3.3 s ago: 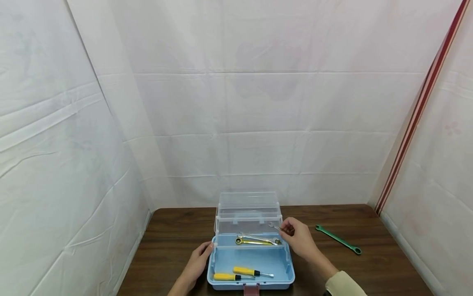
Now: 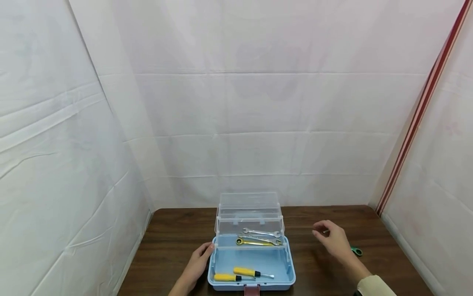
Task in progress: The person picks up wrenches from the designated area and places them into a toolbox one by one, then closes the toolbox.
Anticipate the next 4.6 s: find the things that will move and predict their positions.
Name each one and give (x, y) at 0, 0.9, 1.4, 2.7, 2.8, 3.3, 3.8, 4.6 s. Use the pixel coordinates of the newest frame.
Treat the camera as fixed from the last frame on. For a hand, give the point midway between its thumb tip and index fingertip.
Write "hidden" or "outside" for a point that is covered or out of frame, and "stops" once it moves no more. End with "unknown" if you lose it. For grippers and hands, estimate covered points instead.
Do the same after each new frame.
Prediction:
green wrench: (354, 250) (334, 238) (329, 243) (330, 244) (330, 244) (331, 243) (332, 244) (320, 242)
right hand: (305, 224) (324, 234) (322, 239) (323, 241) (323, 241) (324, 242) (324, 242) (314, 240)

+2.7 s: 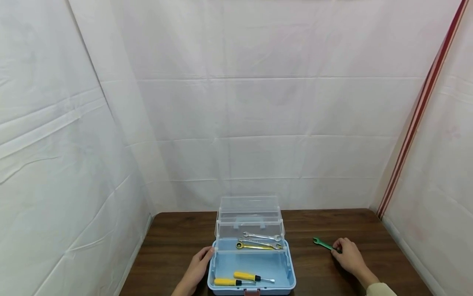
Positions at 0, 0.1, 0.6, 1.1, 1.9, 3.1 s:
green wrench: (330, 247) (331, 248) (332, 247) (332, 248) (321, 245) (289, 229)
right hand: (324, 244) (323, 244) (324, 245) (325, 245) (314, 243) (285, 229)

